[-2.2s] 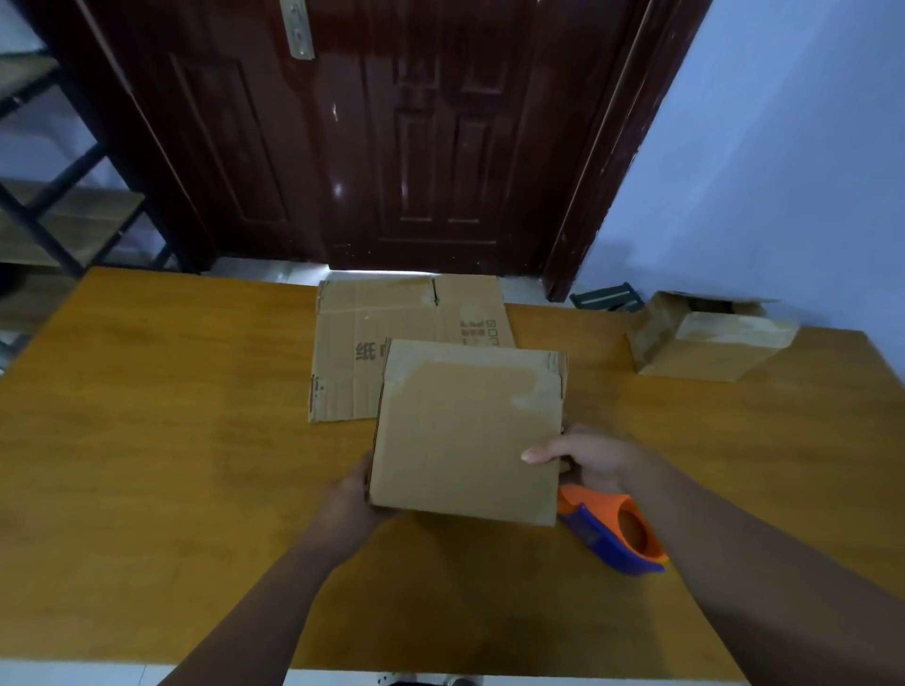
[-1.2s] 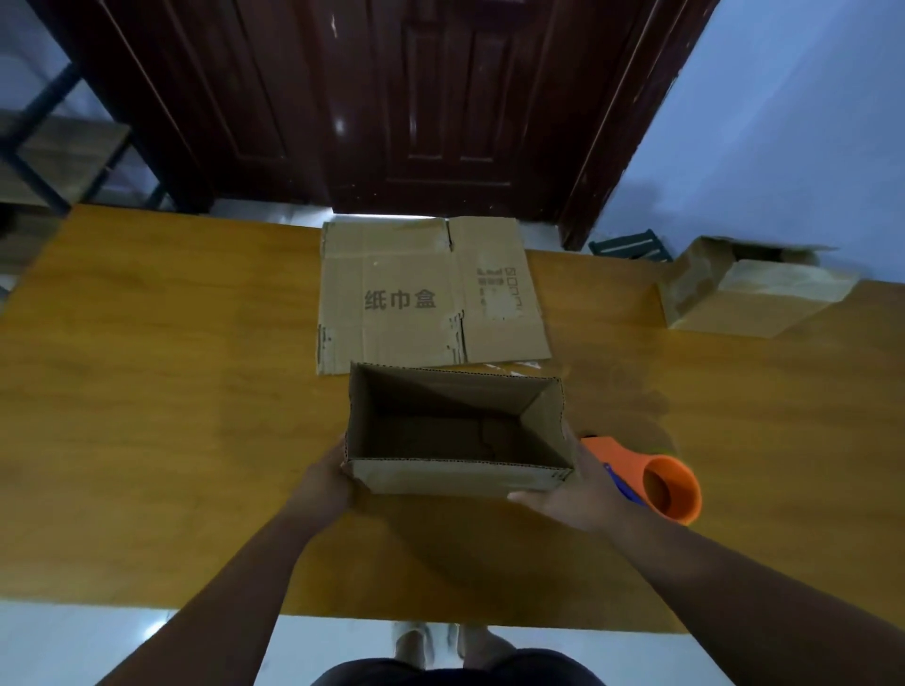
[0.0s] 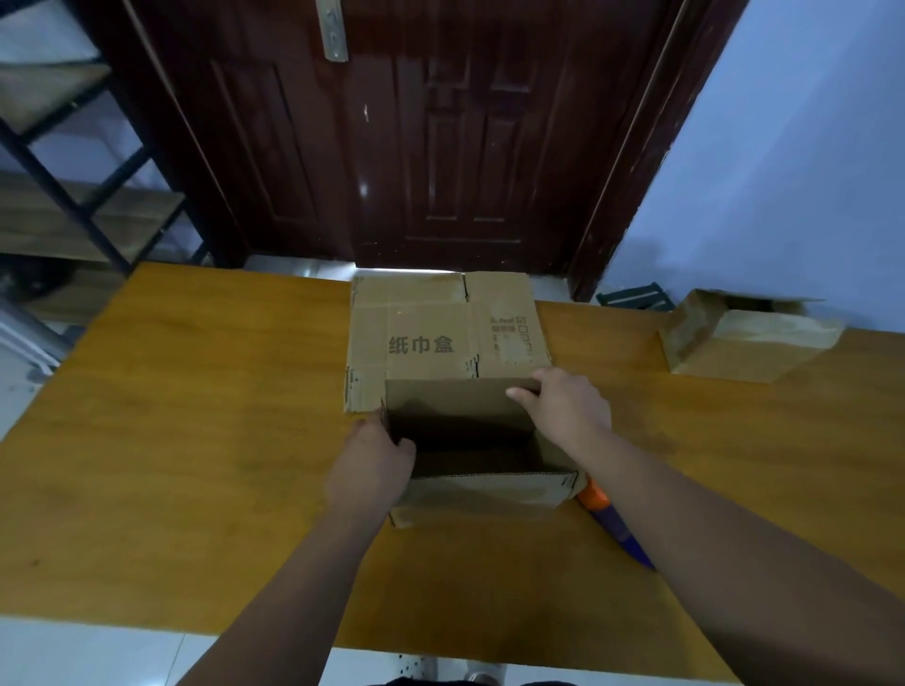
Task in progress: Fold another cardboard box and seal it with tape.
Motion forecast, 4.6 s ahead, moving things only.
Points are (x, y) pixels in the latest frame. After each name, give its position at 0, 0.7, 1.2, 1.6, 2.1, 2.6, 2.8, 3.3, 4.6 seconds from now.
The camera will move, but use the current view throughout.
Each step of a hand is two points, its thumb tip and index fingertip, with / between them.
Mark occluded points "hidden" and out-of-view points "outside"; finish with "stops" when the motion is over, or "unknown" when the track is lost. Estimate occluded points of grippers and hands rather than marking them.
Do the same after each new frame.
orange and blue tape dispenser: (611, 518) (611, 518) (611, 518) (611, 518) (611, 518) (611, 518) (611, 518) (659, 513) (611, 427)
left hand: (404, 435)/(388, 424) (447, 482)/(426, 448) (443, 474)/(393, 402) (482, 491)/(443, 418) (431, 462)/(405, 390) (415, 511)/(457, 445) (419, 514)/(453, 452) (423, 511)/(450, 456) (450, 456)/(461, 410)
right hand: (510, 381)/(526, 389) (542, 390)/(555, 382) (537, 430)/(537, 382) (521, 433)/(532, 373) (514, 444)/(526, 394) (521, 460)/(516, 433) (541, 445)/(547, 411) (597, 525)/(639, 478) (548, 382)/(538, 343)

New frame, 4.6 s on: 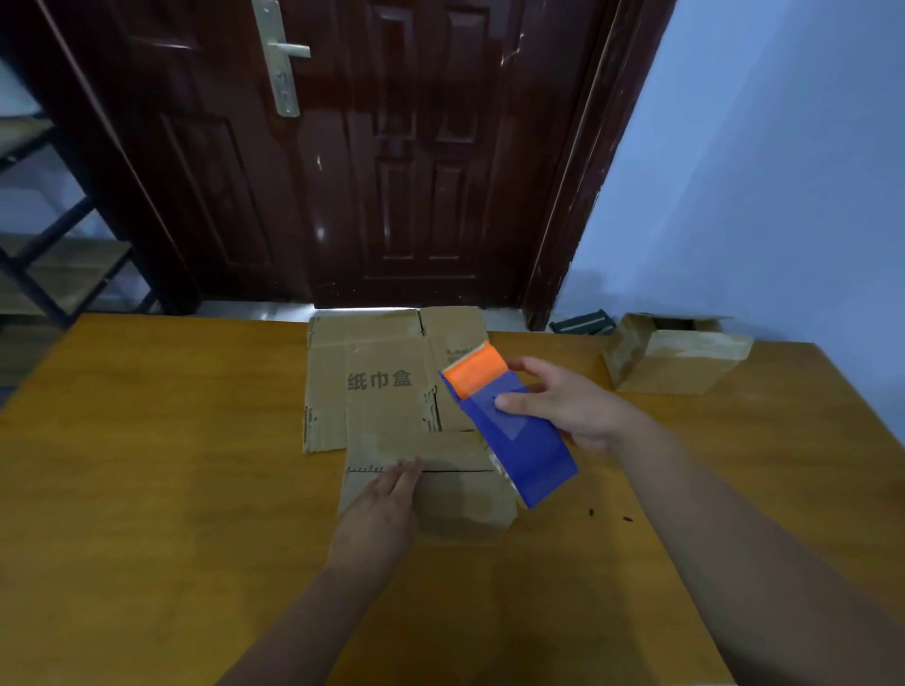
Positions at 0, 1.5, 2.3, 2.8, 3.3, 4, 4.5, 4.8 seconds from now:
small brown cardboard box: (431, 484) (419, 499) stops
orange and blue tape dispenser: (509, 424) (448, 438) (451, 448) (440, 456) stops
left hand: (410, 485)/(418, 439) (400, 401)/(389, 396) (315, 433)/(300, 431) (317, 479)/(324, 475) (322, 476)/(329, 482) (319, 482)/(325, 483) (332, 481)/(337, 492) (341, 478)/(343, 499)
right hand: (493, 404)/(484, 369) (441, 462)/(454, 389) (470, 476)/(483, 414) (472, 484)/(472, 417) (477, 494)/(481, 428) (471, 488)/(475, 424) (467, 485)/(473, 425) (469, 481)/(476, 422)

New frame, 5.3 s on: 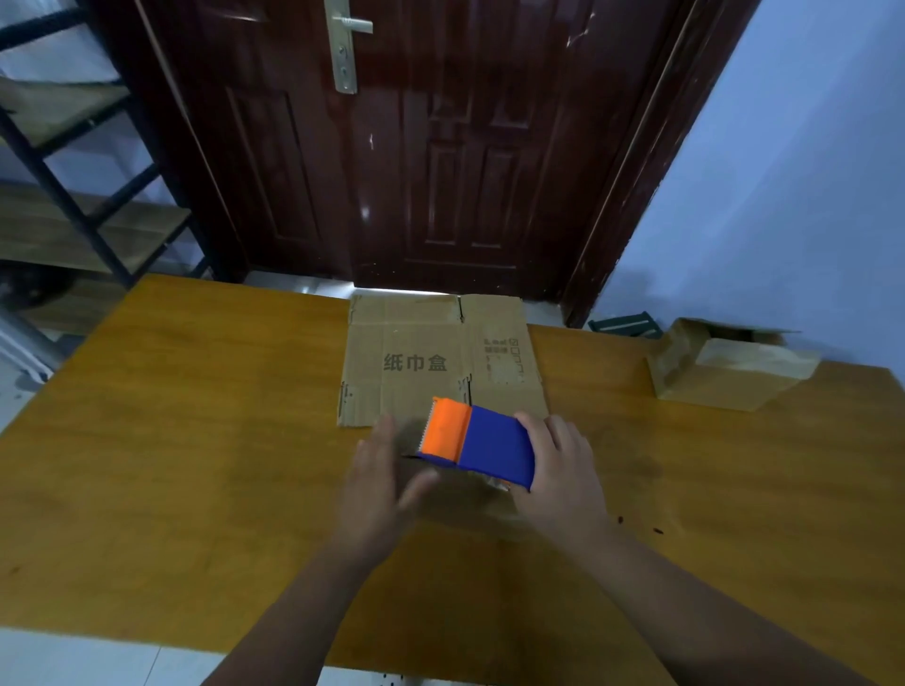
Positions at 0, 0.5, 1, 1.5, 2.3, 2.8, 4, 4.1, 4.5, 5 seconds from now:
small brown cardboard box: (450, 484) (455, 478) (461, 472) (459, 472) (459, 475) (456, 475) (454, 464) stops
orange and blue tape dispenser: (479, 441) (484, 435) (523, 430) (532, 433) (528, 436) (537, 445) (552, 427) (549, 427) (542, 426) (555, 447)
left hand: (425, 463)/(385, 409) (449, 458)/(409, 394) (446, 453)/(411, 403) (440, 447)/(420, 400) (481, 474)/(424, 402) (482, 474)/(426, 405) (501, 470)/(465, 404) (506, 484)/(467, 401) stops
right hand: (494, 484)/(510, 423) (489, 464)/(517, 410) (510, 459)/(537, 427) (535, 458)/(550, 436) (557, 453)/(561, 413) (573, 463)/(576, 422) (573, 434)/(570, 400) (574, 435)/(572, 398) (582, 432)/(570, 394) (591, 456)/(577, 420)

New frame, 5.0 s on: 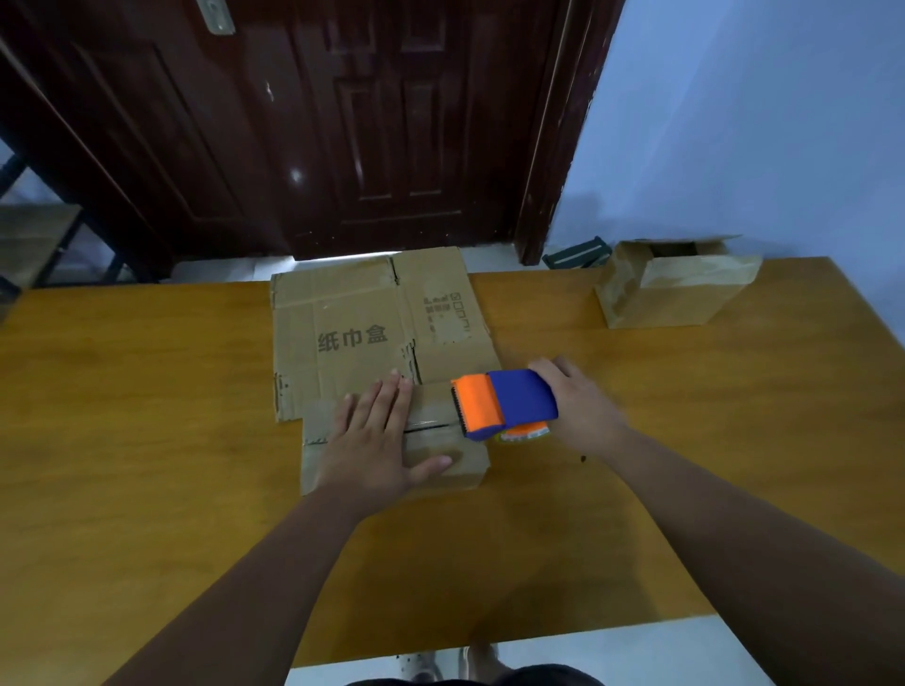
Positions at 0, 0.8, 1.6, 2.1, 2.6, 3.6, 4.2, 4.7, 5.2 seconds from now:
small brown cardboard box: (403, 441) (397, 441) (396, 442) (353, 447) stops
orange and blue tape dispenser: (505, 403) (516, 422) (521, 416) (501, 409) (489, 418) (490, 420) (496, 418) (505, 407) (496, 407)
left hand: (448, 453)/(402, 374) (448, 392)/(414, 381) (485, 400)/(445, 387) (440, 403)/(405, 390) (440, 400)/(405, 389) (442, 401)/(407, 385) (458, 489)/(437, 431) (454, 470)/(443, 433) (461, 476)/(438, 427)
right hand: (542, 406)/(523, 371) (529, 434)/(532, 414) (521, 426)/(526, 385) (512, 418)/(508, 375) (516, 416)/(491, 374) (512, 425)/(486, 378) (516, 423)/(485, 385) (513, 420)/(487, 390) (499, 420)/(476, 388)

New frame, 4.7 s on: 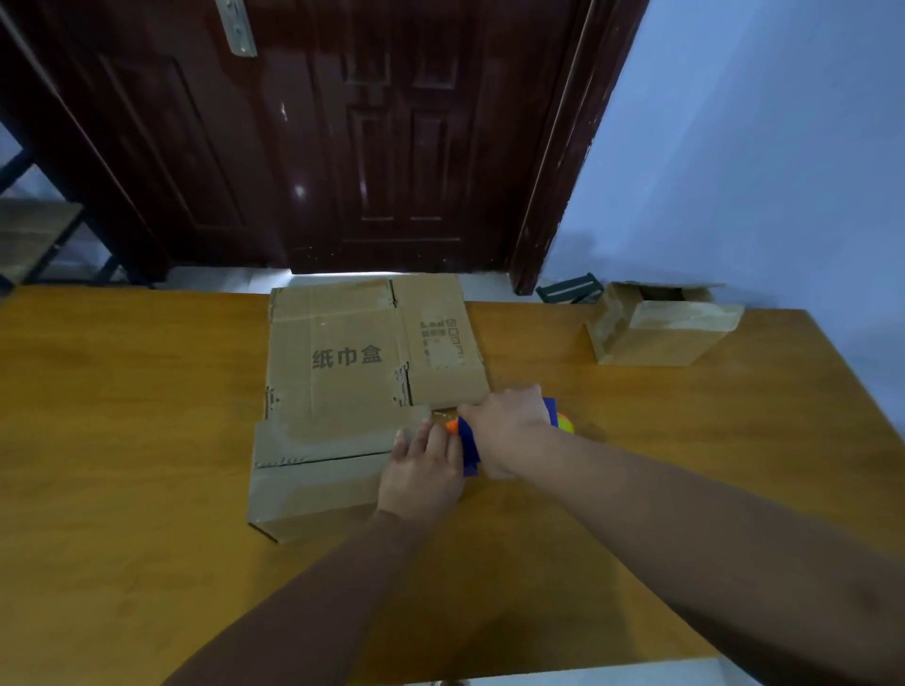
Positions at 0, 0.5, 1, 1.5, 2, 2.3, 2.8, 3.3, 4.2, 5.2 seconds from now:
small brown cardboard box: (345, 471) (338, 472) (344, 470) (345, 470) (339, 461) (340, 462) (339, 459) (345, 475) (396, 508) (408, 503)
orange and blue tape dispenser: (495, 436) (487, 435) (494, 431) (532, 421) (528, 393) (514, 399) (511, 421) (482, 450) (442, 428) (402, 443)
left hand: (441, 496)/(432, 458) (447, 502)/(428, 451) (448, 500)/(436, 472) (459, 462)/(448, 430) (449, 488)/(446, 443) (446, 495)/(444, 464) (388, 417)/(372, 382) (386, 495)/(362, 400) (378, 466)/(348, 430) (348, 445)/(359, 454)
right hand: (502, 449)/(478, 417) (489, 449)/(467, 414) (488, 448)/(474, 416) (544, 419)/(536, 418) (533, 394)/(518, 388) (518, 405)/(527, 399) (516, 438)/(485, 435) (490, 470)/(459, 460) (450, 456)/(423, 444) (404, 461)/(390, 377)

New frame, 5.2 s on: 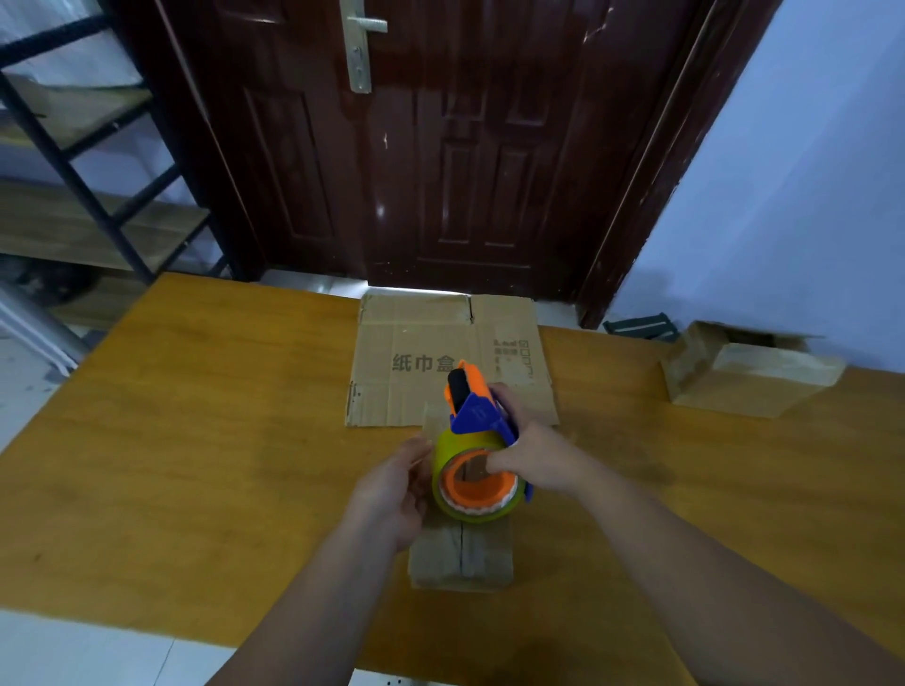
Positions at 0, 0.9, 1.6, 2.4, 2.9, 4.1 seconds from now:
orange and blue tape dispenser: (478, 446) (489, 436) (498, 391) (478, 374) (498, 372) (485, 370)
left hand: (428, 440)/(438, 450) (406, 390)/(409, 393) (423, 422)/(423, 419) (409, 380)/(415, 381) (411, 377)/(416, 376) (413, 388)/(422, 388)
right hand: (479, 463)/(472, 383) (480, 453)/(505, 380) (492, 409)/(507, 357) (480, 405)/(494, 346) (499, 398)/(514, 352) (497, 396)/(508, 336)

